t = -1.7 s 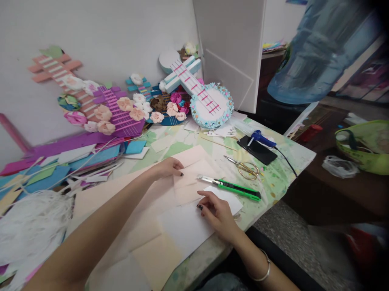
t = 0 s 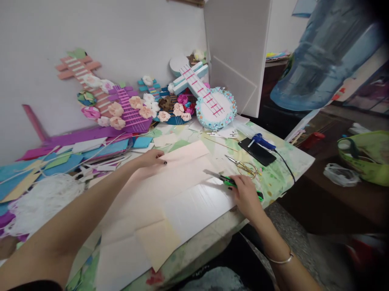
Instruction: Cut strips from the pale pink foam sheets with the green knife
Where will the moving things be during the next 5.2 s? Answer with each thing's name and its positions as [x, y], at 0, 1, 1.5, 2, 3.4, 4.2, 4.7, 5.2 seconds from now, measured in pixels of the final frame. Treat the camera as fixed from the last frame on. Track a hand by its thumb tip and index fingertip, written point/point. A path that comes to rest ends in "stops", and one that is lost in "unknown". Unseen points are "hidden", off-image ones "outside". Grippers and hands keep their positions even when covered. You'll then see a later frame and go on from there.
green utility knife: [233, 184] [250, 189] [225, 180] [215, 171] [208, 172] stops
long pale pink foam sheet: [159, 166] [183, 159] [168, 156] stops
folded pale pink foam piece: hidden hidden hidden [182, 193] [179, 177] [178, 177] [176, 170] [179, 177]
left hand: [167, 162]/[160, 160] [187, 164]/[186, 162] [187, 211]/[195, 206] [189, 217]/[190, 217] [179, 168]/[177, 173] [176, 169]/[176, 161] [169, 157]/[168, 152] [185, 169]/[188, 160]
right hand: [232, 185]/[228, 178] [249, 198]/[248, 190] [232, 191]/[227, 181] [220, 178]/[216, 170] [216, 175]/[210, 172] [215, 171]/[208, 167] stops

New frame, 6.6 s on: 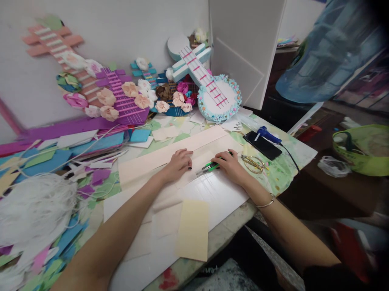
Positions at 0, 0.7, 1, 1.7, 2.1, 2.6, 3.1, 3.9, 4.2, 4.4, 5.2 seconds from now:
left hand: [188, 165]/[190, 168] [188, 165]/[198, 161] [191, 165]/[198, 162] [188, 164]/[196, 159] [183, 160]/[189, 154] [173, 157]/[180, 153] [174, 159]/[182, 161] [192, 168]/[193, 159] stops
right hand: [218, 163]/[211, 161] [222, 163]/[214, 161] [224, 164]/[216, 163] [223, 166]/[215, 164] [225, 167]/[216, 165] [225, 168]/[217, 165] [226, 168]/[218, 165] [228, 168]/[219, 166] [226, 167]/[217, 166] [222, 168]/[213, 167] [216, 168]/[208, 167]

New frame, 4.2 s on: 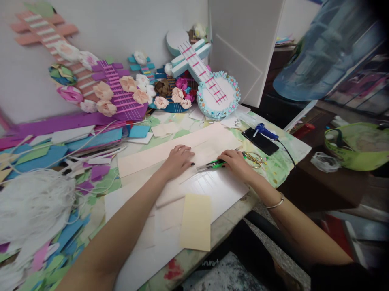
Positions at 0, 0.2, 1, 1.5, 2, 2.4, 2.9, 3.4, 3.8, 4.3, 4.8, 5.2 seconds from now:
green utility knife: [216, 163] [214, 165] [212, 165] [212, 165] [214, 165] [210, 162] [215, 166] [214, 169] [212, 168] [213, 167] [212, 169] [210, 171]
right hand: [226, 162]/[217, 161] [222, 163]/[213, 162] [216, 163]/[208, 163] [218, 163]/[210, 162] [219, 163]/[212, 162] [214, 160]/[207, 160] [222, 164]/[214, 163] [218, 167]/[211, 166] [218, 166]/[210, 164] [218, 166]/[210, 164] [218, 167]/[210, 166] [216, 169]/[208, 167]

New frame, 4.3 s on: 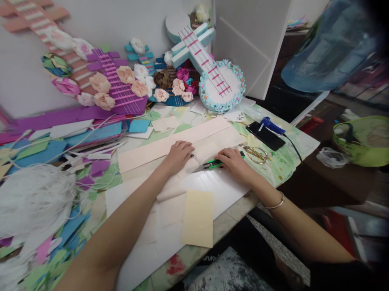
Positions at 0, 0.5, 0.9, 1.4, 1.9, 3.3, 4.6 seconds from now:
green utility knife: [216, 163] [214, 165] [213, 167] [209, 169] [209, 169] [211, 170] [229, 172]
folded pale pink foam piece: [190, 166] [190, 166] [190, 166] [189, 165] [189, 166] [189, 166] [179, 150]
left hand: [190, 154]/[195, 151] [191, 153]/[195, 150] [190, 153]/[195, 150] [190, 153]/[194, 150] [190, 153]/[194, 150] [190, 152]/[194, 150] [178, 148]/[175, 145]
right hand: [221, 162]/[213, 160] [220, 163]/[212, 162] [218, 164]/[211, 163] [216, 167]/[209, 165] [216, 167]/[208, 166] [217, 168]/[210, 167] [237, 174]/[229, 168]

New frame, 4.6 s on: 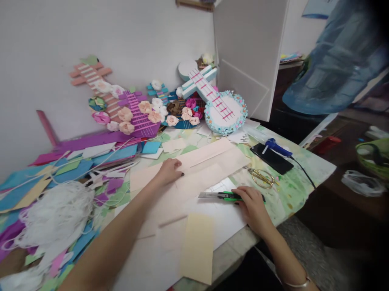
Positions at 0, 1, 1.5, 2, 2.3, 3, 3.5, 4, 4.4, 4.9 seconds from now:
green utility knife: [231, 196] [230, 198] [230, 198] [230, 199] [230, 199] [230, 198] [230, 198] [228, 195] [209, 217] [184, 236]
pale yellow rectangular sheet: [198, 247] [198, 247] [198, 247] [198, 247] [198, 247] [198, 247] [198, 247] [198, 247] [186, 256] [178, 267]
white cutting board: [176, 236] [176, 236] [176, 236] [176, 236] [176, 236] [176, 236] [176, 236] [176, 236] [162, 246] [164, 247]
folded pale pink foam piece: [184, 171] [171, 152] [166, 145] [173, 137] [177, 130] hidden hidden hidden hidden hidden
right hand: [240, 199]/[231, 192] [240, 199]/[232, 193] [238, 200]/[231, 193] [239, 200]/[232, 194] [240, 200]/[232, 194] [238, 200]/[231, 194] [238, 201]/[231, 194] [239, 201]/[230, 192] [213, 223]/[212, 215] [198, 242]/[192, 235]

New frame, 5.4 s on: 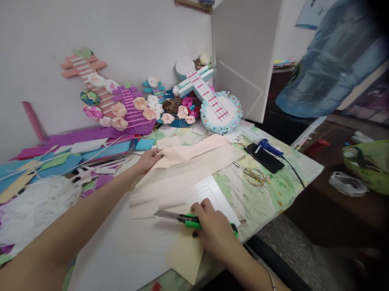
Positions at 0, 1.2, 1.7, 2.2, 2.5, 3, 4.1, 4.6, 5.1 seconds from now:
green utility knife: [192, 221] [209, 191] [207, 191] [234, 178] [237, 178] [236, 177] [245, 158] [218, 134] [220, 126]
pale yellow rectangular sheet: [187, 252] [207, 222] [205, 223] [232, 204] [235, 204] [234, 204] [239, 192] stops
white cutting board: [158, 236] [157, 234] [150, 238] [182, 226] [184, 226] [182, 221] [187, 216] stops
long pale pink foam sheet: [188, 158] [179, 162] [179, 162] [179, 162] [182, 160] [185, 157] [181, 154] [178, 156] [178, 158]
right hand: [202, 230]/[194, 214] [205, 207]/[218, 193] [204, 206]/[215, 192] [233, 191]/[237, 181] [235, 190]/[239, 181] [236, 190]/[238, 182] [242, 166]/[245, 165] [217, 139]/[220, 136] [216, 131]/[219, 129]

